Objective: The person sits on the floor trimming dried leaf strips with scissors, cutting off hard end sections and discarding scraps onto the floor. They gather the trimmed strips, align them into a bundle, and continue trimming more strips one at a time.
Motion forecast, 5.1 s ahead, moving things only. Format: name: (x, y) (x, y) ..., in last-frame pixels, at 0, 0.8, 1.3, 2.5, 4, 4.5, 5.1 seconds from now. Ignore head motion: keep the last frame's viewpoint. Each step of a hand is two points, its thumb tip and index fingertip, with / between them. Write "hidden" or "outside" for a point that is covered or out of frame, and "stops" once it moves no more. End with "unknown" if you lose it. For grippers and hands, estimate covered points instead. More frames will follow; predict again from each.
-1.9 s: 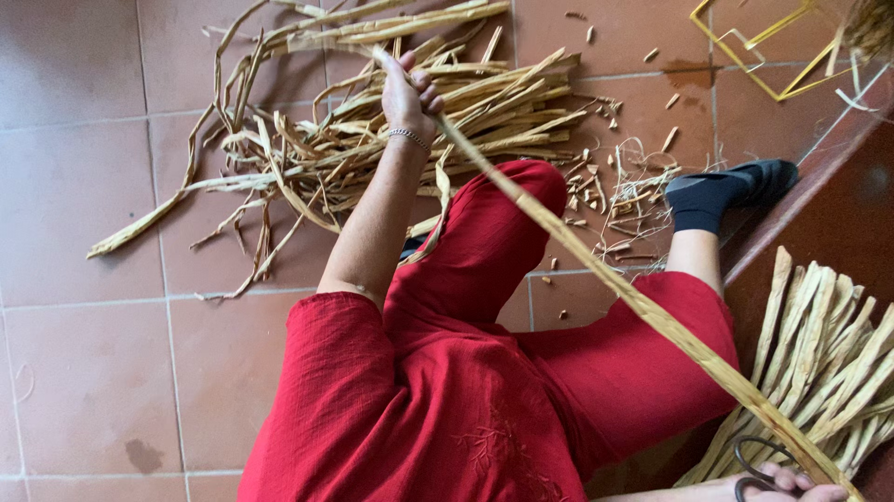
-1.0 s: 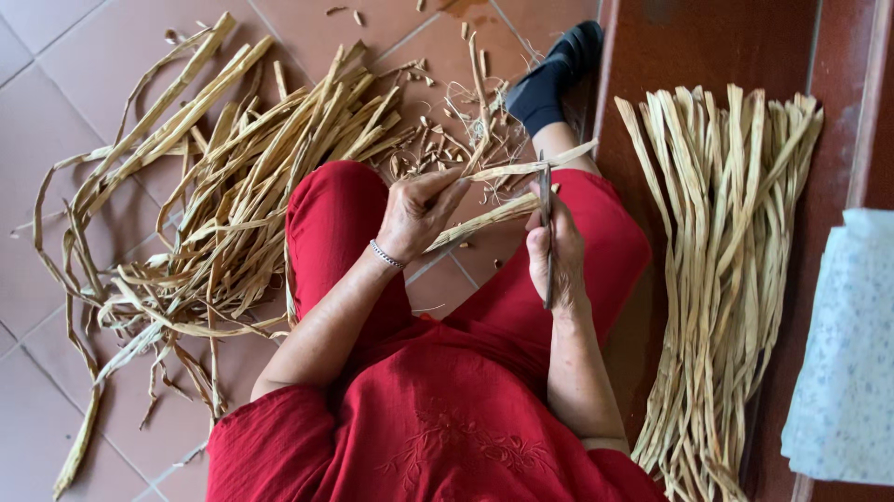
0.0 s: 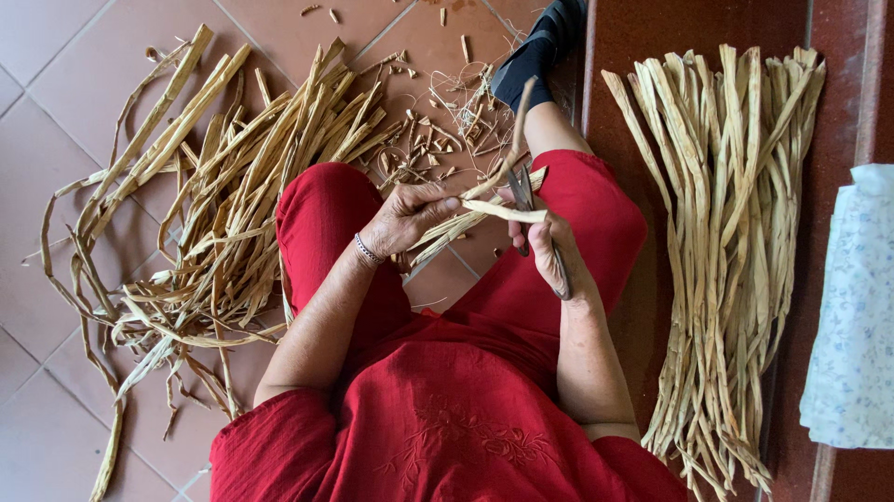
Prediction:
metal scissors: (535, 223) (526, 220) (844, 325) outside (719, 181) (720, 191) (583, 146)
long thin bunch of dried leaf strips: (472, 209) (505, 203) (644, 236) (689, 363) hidden hidden hidden
large aligned bundle of dried leaf strips: (719, 251) (719, 251) (719, 251) (719, 251) (747, 246) (738, 227) (729, 230)
left hand: (456, 207)/(465, 208) (481, 219)/(482, 203) (447, 206)/(457, 183) (652, 234)/(684, 243) (442, 169)/(450, 162) (301, 129)/(303, 121) (316, 198)/(273, 180)
right hand: (542, 223)/(507, 195) (508, 205)/(502, 219) outside/(859, 319) outside (713, 168)/(710, 167) (727, 176)/(714, 180) (602, 126)/(571, 144)

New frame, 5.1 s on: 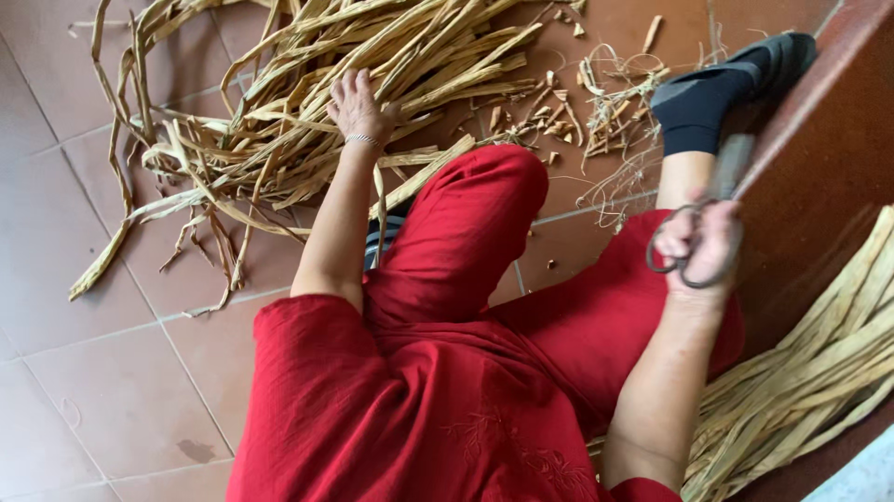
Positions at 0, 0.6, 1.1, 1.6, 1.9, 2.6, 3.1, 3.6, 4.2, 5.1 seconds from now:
metal scissors: (707, 216) (676, 211) (642, 223) (597, 215) (668, 236) (738, 260) (646, 298) (535, 232) (552, 237) (551, 249)
small bunch of tan dried leaf strips: (377, 86) (377, 81) (376, 87) (470, 214) (527, 183) (634, 221) (530, 244) (438, 239) (459, 223) (476, 219)
left hand: (398, 106)/(362, 63) (393, 82)/(375, 83) (392, 93)/(377, 86) (427, 233)/(433, 212) (336, 184)/(334, 174) (394, 195)/(392, 119) (389, 261)/(394, 238) (431, 248)/(428, 174) (479, 223)/(476, 218) (502, 226)/(510, 213)
right hand: (743, 211)/(695, 206) (689, 193)/(667, 193) (665, 197)/(641, 187) (602, 187)/(593, 168) (686, 193)/(681, 176) (814, 235)/(784, 226) (662, 269)/(663, 256) (495, 230)/(508, 208) (507, 226)/(519, 206) (550, 245)/(548, 202)

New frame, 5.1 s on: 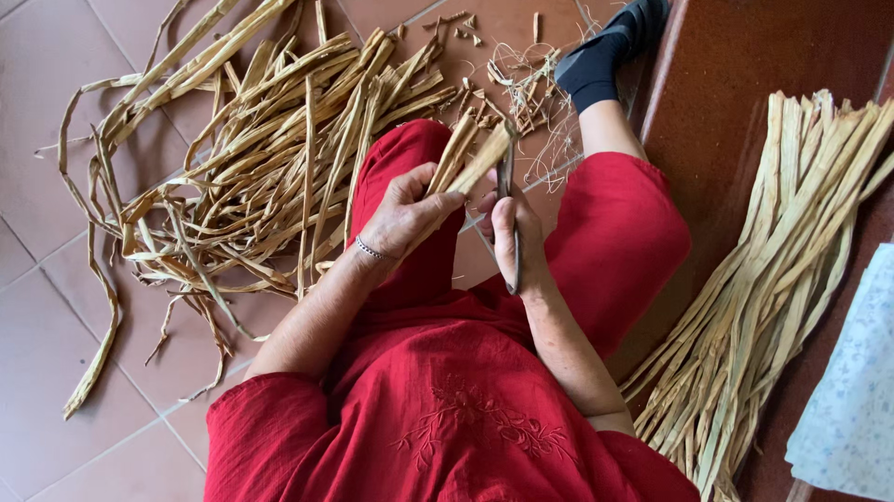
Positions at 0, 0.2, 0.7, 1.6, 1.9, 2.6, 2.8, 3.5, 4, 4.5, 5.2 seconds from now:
metal scissors: (508, 209) (512, 211) (510, 213) (503, 219) (533, 208) (505, 220) (499, 222) (501, 216) (541, 208) (553, 199) (549, 201)
small bunch of tan dried leaf strips: (433, 198) (436, 199) (437, 199) (437, 221) (445, 220) (441, 219) (441, 222) (442, 218) (445, 226) (455, 217) (454, 223)
left hand: (457, 196)/(461, 185) (464, 204)/(464, 188) (463, 206)/(464, 193) (455, 182)/(463, 182) (474, 201)/(475, 188) (473, 175)/(477, 174) (474, 174)/(477, 175) (478, 182)/(479, 184) (467, 176)/(472, 179) (480, 185)/(485, 175) (493, 220)/(488, 188)
right hand: (504, 201)/(493, 173) (505, 200)/(498, 175) (506, 203)/(497, 190) (498, 208)/(486, 195) (506, 193)/(506, 198) (501, 202)/(490, 180) (490, 207)/(485, 187) (494, 205)/(489, 189) (535, 182)/(517, 191) (521, 193)/(526, 175) (518, 193)/(521, 183)

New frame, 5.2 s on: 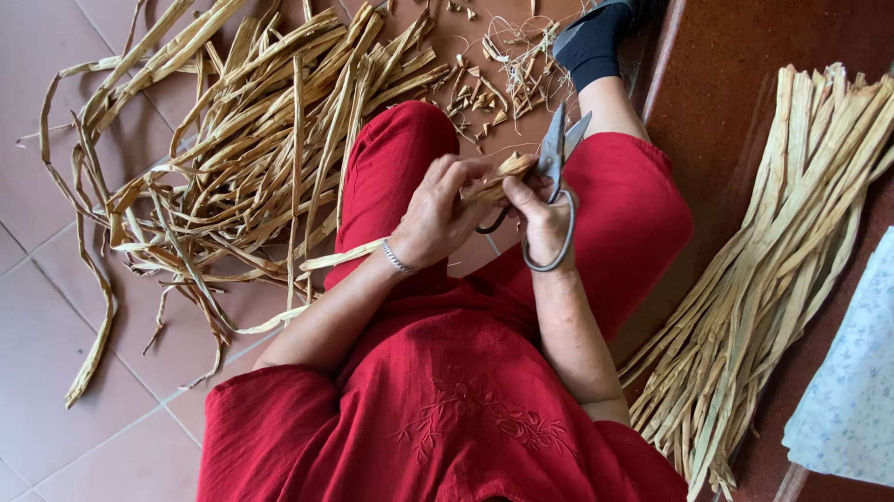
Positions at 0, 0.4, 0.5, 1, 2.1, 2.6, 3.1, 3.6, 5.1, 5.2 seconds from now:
metal scissors: (545, 185) (643, 171) (676, 177) (740, 207) (802, 242) (625, 178) (621, 177) (604, 194) (547, 208) (545, 209)
small bunch of tan dried leaf strips: (447, 209) (434, 182) (440, 170) (463, 174) (497, 236) (488, 231) (502, 223) (490, 220) (480, 187) (480, 187)
left hand: (487, 206)/(481, 172) (381, 191)/(376, 192) (357, 180)/(348, 161) (444, 166)/(462, 150) (266, 35)/(297, 31) (465, 130)/(472, 154) (454, 169)/(458, 193) (464, 161)/(471, 168) (475, 162)/(480, 170) (473, 163)/(479, 169)
right hand: (513, 177)/(516, 166) (630, 144)/(641, 137) (663, 147)/(675, 140) (746, 179)/(744, 169) (785, 202)/(797, 206) (626, 164)/(609, 153) (639, 171)/(599, 151) (609, 181)/(580, 168) (552, 190)/(523, 188) (550, 190)/(521, 199)

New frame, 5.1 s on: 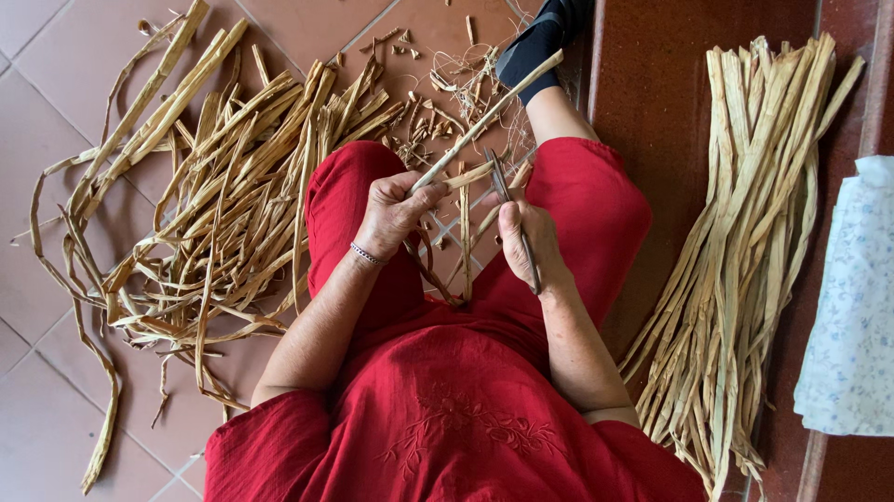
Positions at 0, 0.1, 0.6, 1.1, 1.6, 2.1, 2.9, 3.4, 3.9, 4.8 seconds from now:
metal scissors: (513, 219) (512, 220) (494, 212) (503, 219) (496, 221) (538, 197) (670, 199) (820, 410) (709, 468) (721, 479)
small bunch of tan dried leaf strips: (447, 209) (447, 210) (453, 212) (447, 208) (448, 209) (447, 214) (555, 194) (631, 266) (695, 305) hidden
left hand: (438, 187)/(444, 193) (436, 189)/(443, 193) (459, 198)/(460, 194) (439, 188)/(447, 187) (444, 189)/(451, 184) (426, 182)/(426, 188) (471, 236)/(466, 225) (452, 158)/(449, 155) (674, 135)/(756, 121) (379, 58)/(380, 56)
right hand: (511, 201)/(489, 203) (511, 202)/(489, 214) (511, 179)/(473, 213) (502, 200)/(474, 205) (498, 197)/(484, 225) (542, 169)/(519, 186) (672, 164)/(658, 176) (880, 400)/(834, 396) (736, 464)/(729, 457) (759, 469)/(742, 458)

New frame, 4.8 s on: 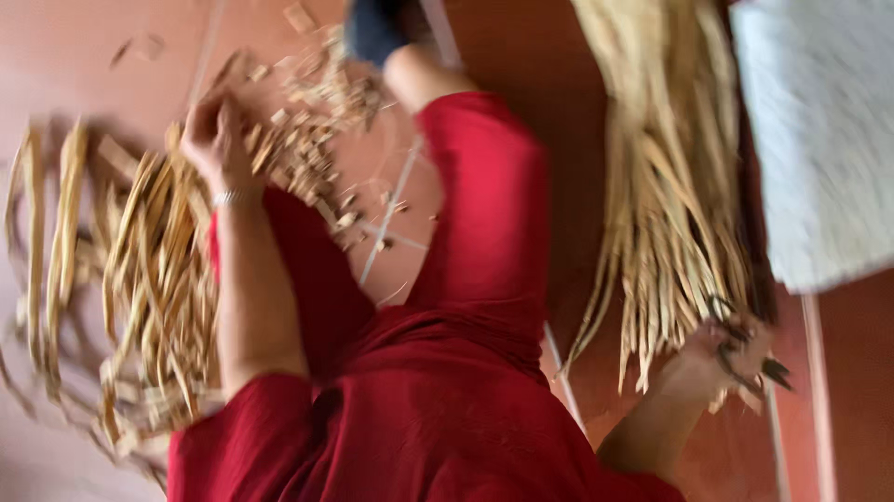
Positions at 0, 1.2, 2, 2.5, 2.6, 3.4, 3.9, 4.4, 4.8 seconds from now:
metal scissors: (740, 351) (465, 163) (431, 170) (383, 185) (384, 189) (388, 235) (387, 238) (398, 230) (419, 211)
small bunch of pale dried leaf strips: hidden (256, 221) (270, 203) (335, 250) (335, 241) (319, 235) (325, 236) (335, 232) (340, 232)
left hand: (226, 95)/(227, 92) (256, 225)/(249, 226) (285, 209)/(268, 203) (358, 266)/(344, 245) (367, 242)/(360, 229) (335, 199)/(340, 189) (342, 198)/(350, 188) (359, 202)/(365, 204) (356, 199)/(356, 190)
right hand: (774, 329)/(754, 324) (455, 140)/(447, 158) (415, 159)/(410, 161) (348, 203)/(350, 176) (354, 203)/(354, 177) (370, 245)/(364, 200) (371, 246)/(366, 205) (384, 230)/(382, 212) (408, 211)/(402, 207)

